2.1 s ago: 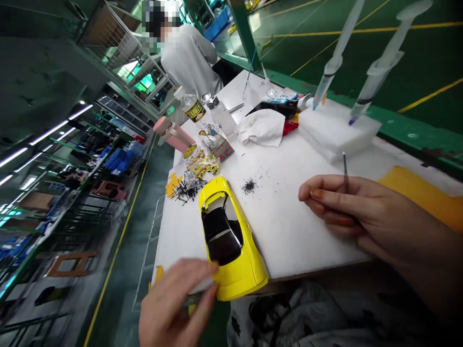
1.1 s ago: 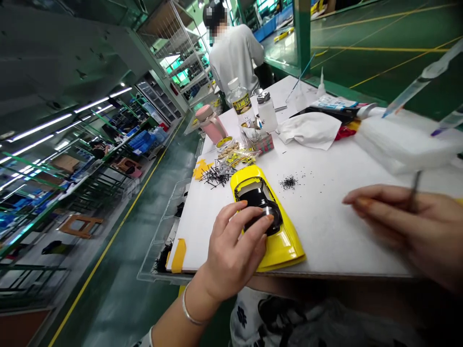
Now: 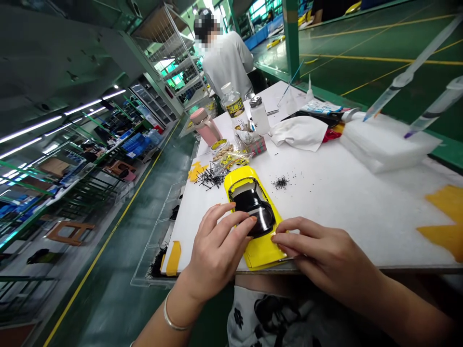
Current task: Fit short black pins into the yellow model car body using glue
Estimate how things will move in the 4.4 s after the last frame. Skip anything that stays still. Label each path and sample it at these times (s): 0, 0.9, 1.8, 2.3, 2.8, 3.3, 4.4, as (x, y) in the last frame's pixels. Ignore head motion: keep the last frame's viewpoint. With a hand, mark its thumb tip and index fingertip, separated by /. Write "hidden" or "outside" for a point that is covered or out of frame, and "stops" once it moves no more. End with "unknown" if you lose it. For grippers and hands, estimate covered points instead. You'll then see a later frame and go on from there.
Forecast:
thin metal tweezers: (291, 257) (295, 251) (381, 212) (369, 215) (374, 259) hidden (306, 234)
short black pin: hidden hidden hidden hidden hidden (267, 283) (267, 232)
left hand: (245, 235)/(255, 220) (257, 235)/(270, 220) (208, 194)/(211, 186) (211, 185)/(210, 186) (216, 226)/(223, 226) (254, 292)/(260, 294) (229, 228)/(216, 203)
right hand: (289, 241)/(271, 243) (287, 240)/(272, 243) (327, 203)/(320, 208) (318, 209)/(315, 213) (304, 240)/(299, 232) (289, 281)/(270, 277) (272, 229)/(269, 231)

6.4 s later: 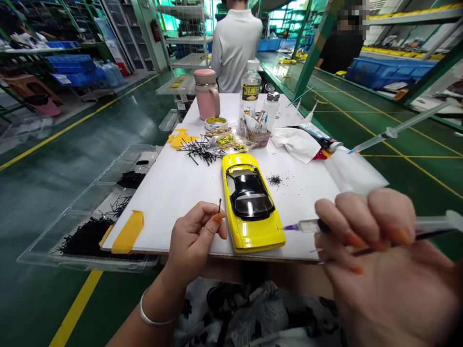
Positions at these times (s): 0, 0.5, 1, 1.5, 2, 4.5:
thin metal tweezers: hidden (310, 240) (300, 253) (299, 252) (297, 252) (421, 194)
glue syringe with purple tip: hidden (319, 230) (307, 241) (296, 247) (303, 241) (406, 183)
short black pin: (220, 206) (218, 209) (218, 211) (220, 212) (219, 212) (210, 214)

